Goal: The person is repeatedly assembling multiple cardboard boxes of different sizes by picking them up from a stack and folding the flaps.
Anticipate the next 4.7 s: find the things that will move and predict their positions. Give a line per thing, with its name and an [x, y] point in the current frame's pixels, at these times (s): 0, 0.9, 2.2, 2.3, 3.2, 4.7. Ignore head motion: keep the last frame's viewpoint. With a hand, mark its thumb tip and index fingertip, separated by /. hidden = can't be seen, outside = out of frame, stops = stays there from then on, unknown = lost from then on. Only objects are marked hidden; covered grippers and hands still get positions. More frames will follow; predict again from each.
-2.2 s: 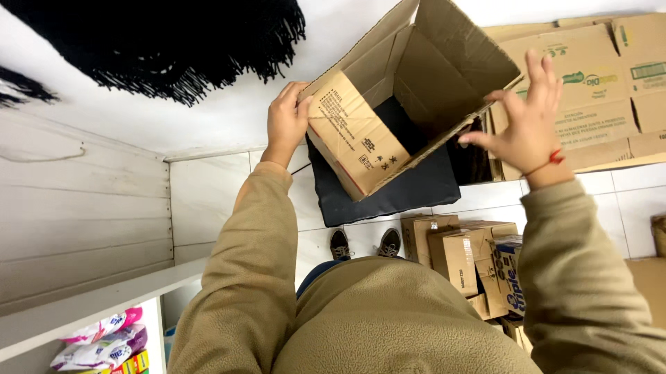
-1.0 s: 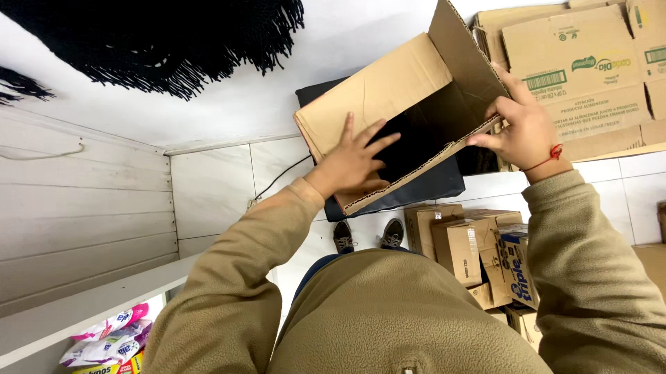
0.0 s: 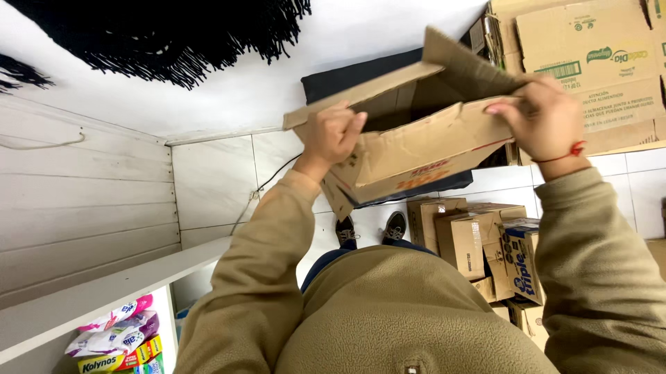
brown cardboard box with orange and red print: [408, 130] [438, 82] [394, 100] [397, 99] [394, 108] [382, 102]
left hand: [362, 115]/[350, 142] [420, 111]/[408, 98] [416, 154]/[420, 102] [414, 156]/[419, 102] [451, 133]/[453, 113] [442, 119]/[413, 107]
right hand: [483, 109]/[507, 101] [493, 100]/[529, 84] [426, 150]/[438, 83] [436, 153]/[423, 85] [459, 131]/[456, 116] [424, 91]/[428, 64]

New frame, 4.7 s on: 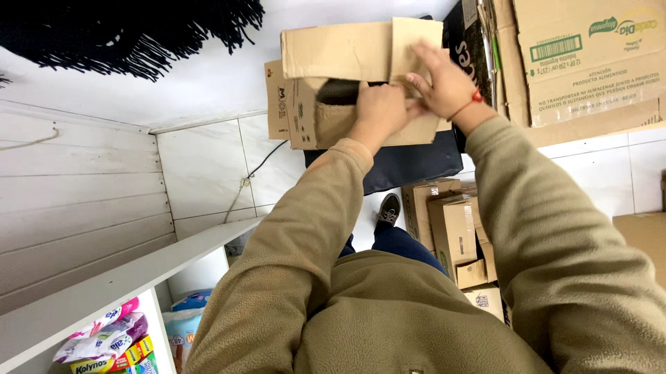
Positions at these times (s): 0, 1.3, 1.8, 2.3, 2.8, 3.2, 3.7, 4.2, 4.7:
brown cardboard box with orange and red print: [362, 88] [389, 102] [387, 100] [382, 93] [394, 91] [401, 93] [390, 113] [393, 105] [387, 114]
left hand: [428, 105]/[398, 92] [327, 125]/[288, 84] [298, 138]/[292, 115] [301, 134]/[295, 111] [320, 137]/[319, 126] [334, 130]/[340, 97] [361, 142]/[352, 114] [406, 138]/[405, 112] [431, 159]/[429, 126]
right hand: [407, 76]/[411, 44] [502, 73]/[459, 67] [442, 127]/[476, 85] [398, 39]/[395, 11] [403, 59]/[406, 13] [397, 61]/[407, 15] [393, 98]/[395, 64] [454, 114]/[441, 97] [473, 128]/[460, 113]

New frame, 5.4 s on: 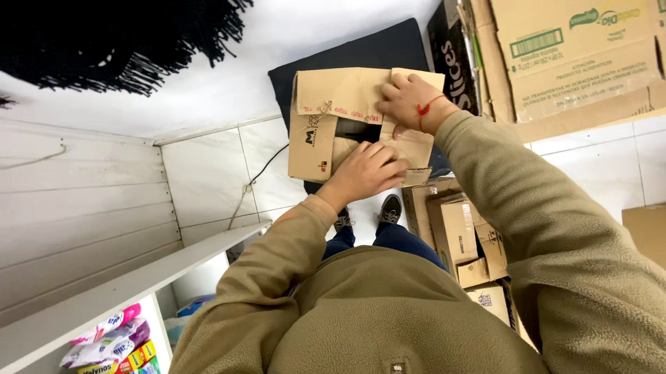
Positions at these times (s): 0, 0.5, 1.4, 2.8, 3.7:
brown cardboard box with orange and red print: [362, 125] [357, 132] [423, 200] outside outside
left hand: [406, 180]/[406, 165] [384, 139]/[376, 113] [374, 155]/[362, 142] [511, 352]/[519, 324] [517, 353]/[530, 323]
right hand: [399, 140]/[382, 109] [406, 137]/[433, 100] [460, 241]/[498, 212] outside outside

